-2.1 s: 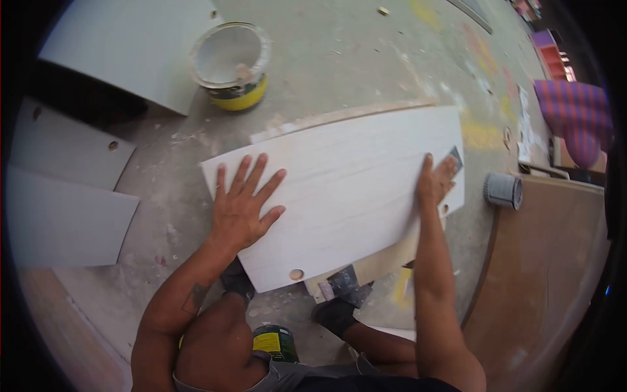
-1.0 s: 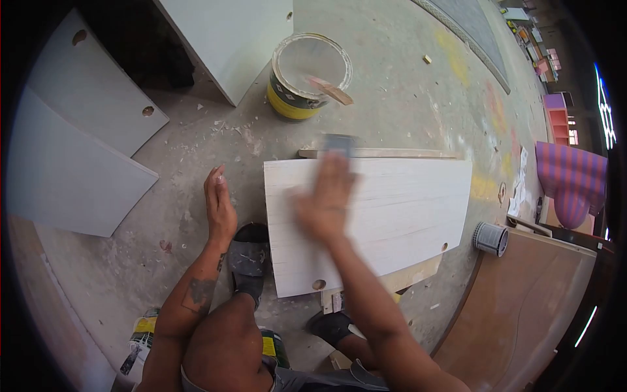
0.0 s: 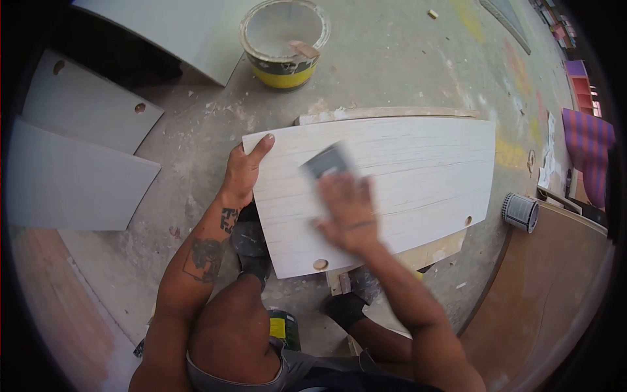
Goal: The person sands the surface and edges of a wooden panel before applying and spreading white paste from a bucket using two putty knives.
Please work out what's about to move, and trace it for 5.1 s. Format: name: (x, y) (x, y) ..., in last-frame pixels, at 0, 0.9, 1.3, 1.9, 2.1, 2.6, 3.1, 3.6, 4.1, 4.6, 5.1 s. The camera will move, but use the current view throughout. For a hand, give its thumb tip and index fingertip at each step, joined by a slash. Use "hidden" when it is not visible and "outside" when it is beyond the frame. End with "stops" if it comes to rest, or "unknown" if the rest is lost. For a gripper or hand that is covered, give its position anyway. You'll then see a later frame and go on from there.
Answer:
gray sandpaper piece: (328, 167) (303, 118) (266, 162) (251, 140) (265, 206) (267, 216) (269, 224) (260, 230) (246, 174) (289, 239) (312, 225)
left hand: (272, 136)/(277, 140) (240, 127)/(271, 137) (223, 130)/(270, 137) (212, 139)/(261, 146) (217, 139)/(259, 150) (238, 144)/(258, 145) (237, 158)/(258, 160) (212, 147)/(240, 148) (208, 148)/(237, 147) (224, 148)/(249, 146) (264, 150)/(281, 150)
right hand: (322, 215)/(333, 173) (276, 168)/(296, 128) (250, 215)/(259, 174) (231, 195)/(245, 152) (248, 249)/(261, 210) unknown

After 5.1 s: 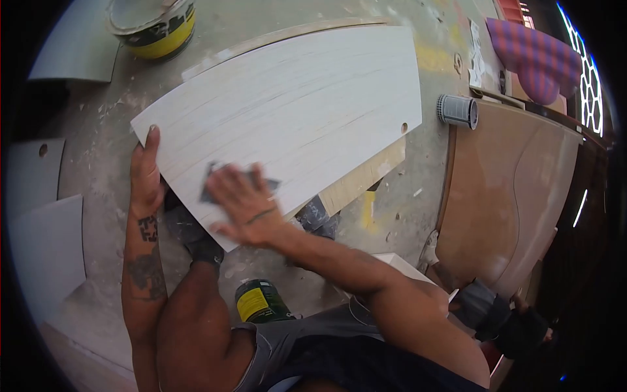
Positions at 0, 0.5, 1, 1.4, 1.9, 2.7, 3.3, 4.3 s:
gray sandpaper piece: (235, 183) (271, 177) (419, 97) (271, 87) (411, 107) hidden hidden hidden
left hand: (154, 125)/(175, 118) (152, 127)/(170, 121) (152, 127)/(168, 120) (154, 125)/(169, 119) (154, 126)/(168, 120) (153, 129)/(170, 123) (153, 126)/(170, 120) (170, 248)/(177, 211)
right hand: (225, 219)/(224, 170) (254, 202)/(282, 164) (408, 88)/(426, 97) (246, 111)/(260, 57) (402, 103)/(418, 105) (379, 148)/(373, 150) (353, 181)/(364, 169) (309, 230)/(323, 213)

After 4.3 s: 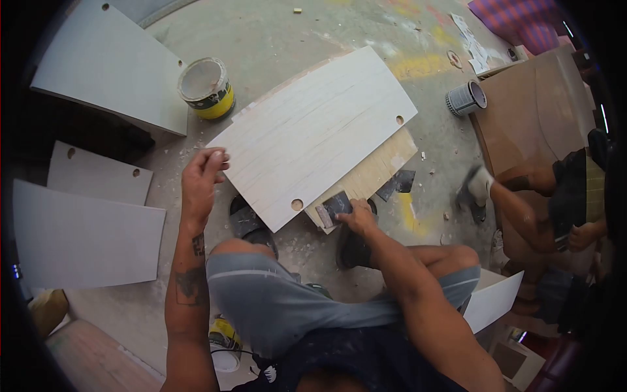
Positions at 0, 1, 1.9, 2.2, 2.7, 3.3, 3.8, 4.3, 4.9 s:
putty knife with paste-stained grip: (334, 209) (374, 156) (408, 149) (421, 188) (320, 306) (306, 288) (296, 298) (302, 318) (316, 312)
wide dark metal scraper blade: (404, 180) (404, 180) (443, 178) (489, 162) (410, 238) (357, 251) (363, 265) (355, 292) (363, 296)
left hand: (218, 154)/(225, 152) (378, 165)/(368, 178) (414, 148)/(409, 150) (425, 183)/(416, 204) (304, 313)/(319, 296) (301, 298)/(308, 273) (279, 307)/(293, 289) (302, 325)/(310, 309) (319, 318)/(321, 306)
right hand: (338, 218)/(350, 205) (416, 185)/(416, 185) (438, 186)/(441, 186) (487, 188)/(490, 169) (395, 277)/(398, 244) (353, 281)/(346, 257) (389, 306)/(357, 276) (356, 316)/(338, 292) (353, 307)/(336, 288)

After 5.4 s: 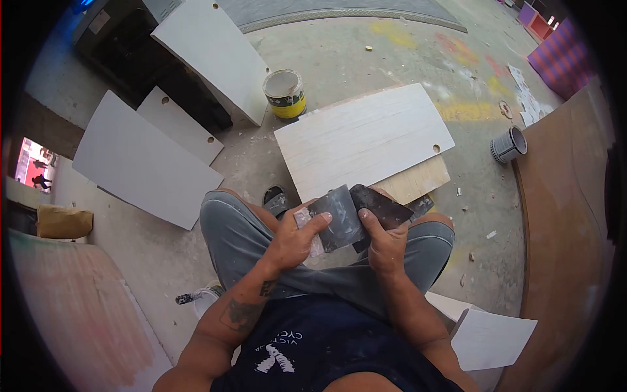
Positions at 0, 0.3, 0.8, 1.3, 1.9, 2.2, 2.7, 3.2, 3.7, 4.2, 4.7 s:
wide dark metal scraper blade: (380, 212) (382, 209) (380, 210) (377, 215) (381, 210) (379, 210) (378, 210) (373, 216) (371, 221) (370, 219) (363, 231)
left hand: (328, 213)/(336, 206) (335, 209)/(343, 206) (339, 209)/(344, 208) (338, 212)/(340, 210) (337, 210)/(343, 207) (336, 212)/(341, 209) (341, 216)/(343, 214) (343, 219)/(343, 217) (325, 210)/(331, 209) (330, 212)/(334, 209) (336, 218)/(335, 216)
right hand: (362, 212)/(369, 190) (365, 211)/(371, 190) (363, 211)/(362, 195) (358, 217)/(356, 206) (362, 213)/(362, 193) (360, 213)/(358, 199) (360, 216)/(355, 209) (358, 220)/(352, 219) (361, 220)/(358, 197) (355, 219)/(351, 202) (349, 229)/(343, 222)

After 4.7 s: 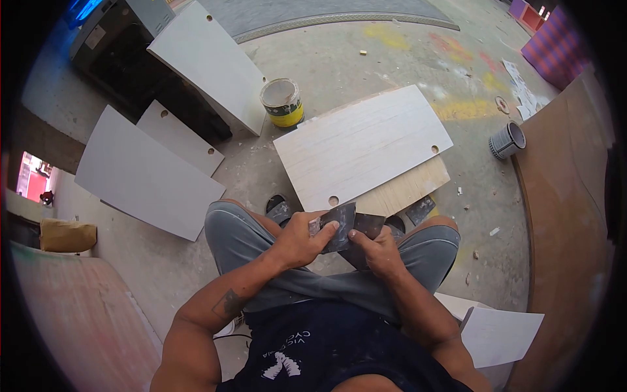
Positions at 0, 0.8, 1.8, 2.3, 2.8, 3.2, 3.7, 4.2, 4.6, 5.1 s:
putty knife with paste-stained grip: (333, 228) (356, 227) (346, 240) (350, 249) (351, 233) (354, 228) (359, 220) (369, 226) (353, 220) (393, 227)
wide dark metal scraper blade: (364, 235) (426, 246) (382, 242) (381, 259) (379, 236) (391, 246) (350, 247) (366, 256) (416, 243) (404, 257)
left hand: (337, 224)/(336, 222) (356, 223)/(356, 225) (349, 238)/(350, 230) (354, 247)/(354, 238) (348, 228)/(346, 233) (349, 218)/(350, 219) (362, 238)/(372, 232) (363, 227)/(372, 236) (354, 203)/(358, 208) (387, 206)/(389, 219)
right hand: (351, 234)/(344, 228) (450, 229)/(415, 217) (386, 251)/(391, 229) (393, 253)/(395, 244) (382, 241)/(387, 227) (397, 258)/(400, 239) (351, 269)/(349, 251) (371, 265)/(375, 243) (428, 243)/(432, 236) (415, 241)/(403, 241)

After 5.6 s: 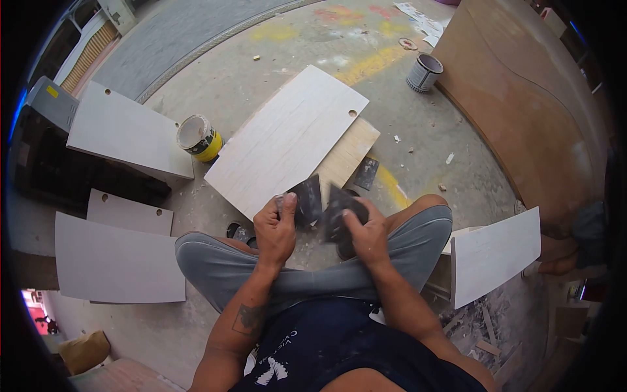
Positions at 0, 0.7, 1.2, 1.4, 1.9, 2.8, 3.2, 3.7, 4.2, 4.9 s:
putty knife with paste-stained grip: (303, 201) (293, 214) (298, 218) (287, 209) (275, 220) (260, 228) (261, 229) (264, 229) (290, 228) (268, 247)
wide dark metal scraper blade: (341, 213) (353, 210) (343, 238) (351, 209) (307, 239) (293, 248) (293, 251) (297, 250) (322, 237) (301, 238)
left hand: (290, 195)/(295, 211) (281, 208)/(281, 225) (282, 209)/(281, 226) (269, 204)/(275, 215) (266, 221)/(278, 196) (248, 230)/(262, 195) (248, 231)/(264, 197) (252, 232)/(268, 198) (295, 233)/(296, 231) (265, 259)/(264, 242)
right hand: (348, 212)/(352, 201) (354, 207)/(354, 199) (343, 225)/(339, 222) (355, 203)/(349, 196) (312, 242)/(300, 223) (300, 252)/(286, 235) (298, 253)/(287, 235) (300, 252)/(290, 235) (325, 235)/(322, 219) (302, 232)/(295, 218)

